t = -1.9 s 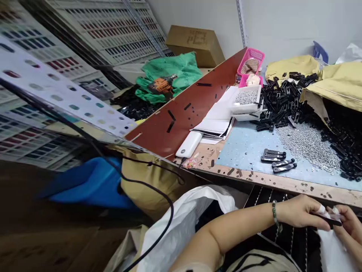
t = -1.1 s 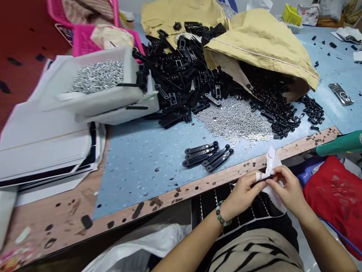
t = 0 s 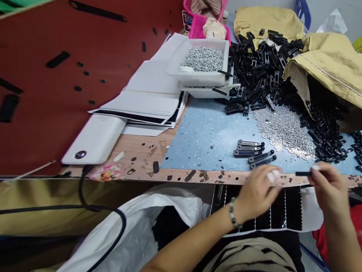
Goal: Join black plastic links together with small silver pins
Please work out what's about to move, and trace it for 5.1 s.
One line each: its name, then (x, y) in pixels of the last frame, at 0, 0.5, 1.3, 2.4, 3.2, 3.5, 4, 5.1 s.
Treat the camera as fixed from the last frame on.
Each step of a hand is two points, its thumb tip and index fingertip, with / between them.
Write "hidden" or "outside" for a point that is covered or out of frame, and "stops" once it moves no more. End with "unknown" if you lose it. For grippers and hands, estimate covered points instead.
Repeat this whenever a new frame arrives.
black adhesive strip: (303, 174) (245, 151) (247, 151) hidden hidden hidden hidden hidden
black adhesive strip: hidden hidden hidden (305, 180) (326, 182) (298, 163) (293, 157) (272, 165)
left hand: (278, 184)/(280, 168) (239, 164)/(241, 155) (239, 163)/(243, 151) (304, 183)/(312, 169) (303, 166)/(305, 157) (294, 165)/(290, 168) (282, 158)/(280, 164) (258, 171)/(272, 160)
right hand: (312, 175)/(313, 173) (251, 147)/(252, 148) (251, 149)/(254, 150) (310, 184)/(314, 179) (334, 188)/(344, 189) (305, 173)/(312, 164) (302, 158)/(309, 148) (276, 171)/(274, 169)

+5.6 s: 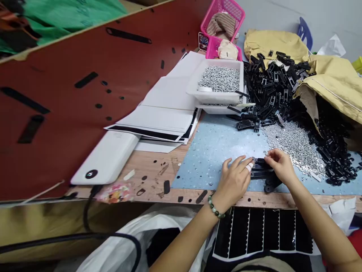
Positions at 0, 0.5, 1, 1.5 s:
left hand: (249, 171)/(255, 163) (248, 172)/(256, 165) (250, 171)/(257, 162) (271, 194)/(263, 162)
right hand: (265, 158)/(266, 157) (262, 159)/(262, 158) (263, 156)/(265, 152) (276, 172)/(281, 163)

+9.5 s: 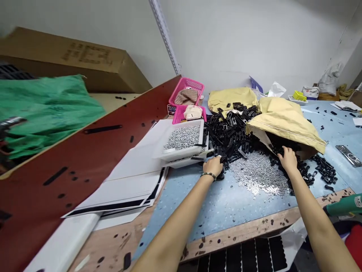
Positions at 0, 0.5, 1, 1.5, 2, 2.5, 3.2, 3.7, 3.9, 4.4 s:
long black plastic link: (219, 168) (228, 195) (230, 213) (239, 211) (228, 199) (236, 191) (242, 209) (234, 217) stops
short black plastic link: hidden (260, 177) (247, 200) (248, 206) (237, 191) (245, 186) (249, 210) (249, 214) stops
long black plastic link: hidden hidden hidden hidden hidden hidden hidden (212, 192) (217, 187) (240, 178)
short black plastic link: hidden hidden hidden hidden hidden hidden hidden hidden (274, 159) (254, 170)
left hand: (222, 163)/(221, 161) (230, 194)/(230, 196) (235, 212)/(236, 215) (247, 210)/(241, 217) (233, 199)/(230, 203) (241, 191)/(238, 195) (241, 210)/(245, 204) (215, 188)/(217, 184) (224, 185)/(222, 182) (242, 181)/(241, 184)
right hand: (279, 154)/(282, 147) (263, 179)/(261, 174) (245, 203)/(247, 198) (250, 207)/(246, 206) (258, 194)/(257, 191) (251, 199)/(253, 198) (247, 197)/(247, 192) (228, 195)/(224, 191) (270, 163)/(273, 161) (254, 173)/(255, 170)

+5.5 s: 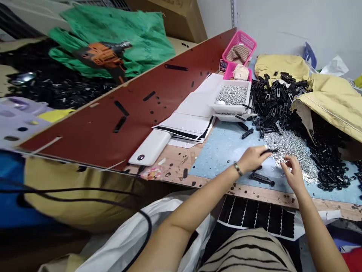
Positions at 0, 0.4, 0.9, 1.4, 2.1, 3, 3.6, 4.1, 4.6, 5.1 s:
long black plastic link: (265, 153) (258, 150) (273, 166) (269, 166) (269, 164) (268, 164) (267, 167) stops
short black plastic link: (274, 150) (265, 148) (279, 169) (275, 169) (275, 169) (273, 168) (273, 171) stops
left hand: (272, 155)/(266, 158) (260, 151)/(259, 151) (272, 168)/(273, 167) (270, 164)/(272, 163) (269, 163)/(272, 164) (268, 164)/(270, 165) (266, 167)/(270, 168) stops
right hand: (279, 164)/(280, 160) (266, 168)/(267, 162) (281, 171)/(280, 167) (276, 171)/(274, 168) (276, 171)/(275, 169) (273, 172)/(273, 171) stops

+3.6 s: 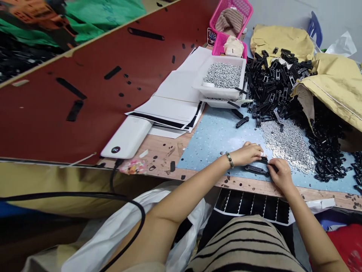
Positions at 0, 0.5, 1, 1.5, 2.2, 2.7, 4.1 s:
long black plastic link: (263, 159) (262, 158) (262, 160) (262, 160) (257, 169) stops
short black plastic link: (269, 163) (270, 163) (271, 164) (270, 166) (266, 174) stops
short black plastic link: hidden hidden hidden hidden hidden (279, 124) (279, 144)
left hand: (262, 158)/(265, 159) (263, 156)/(266, 157) (262, 158)/(265, 158) (263, 156)/(264, 159) (253, 161)/(258, 155) (257, 141)/(254, 135) (262, 141)/(263, 137)
right hand: (269, 165)/(269, 164) (269, 164)/(270, 163) (270, 165)/(270, 164) (268, 165)/(268, 165) (257, 126)/(260, 121) (280, 127)/(280, 122) (280, 147)/(281, 143)

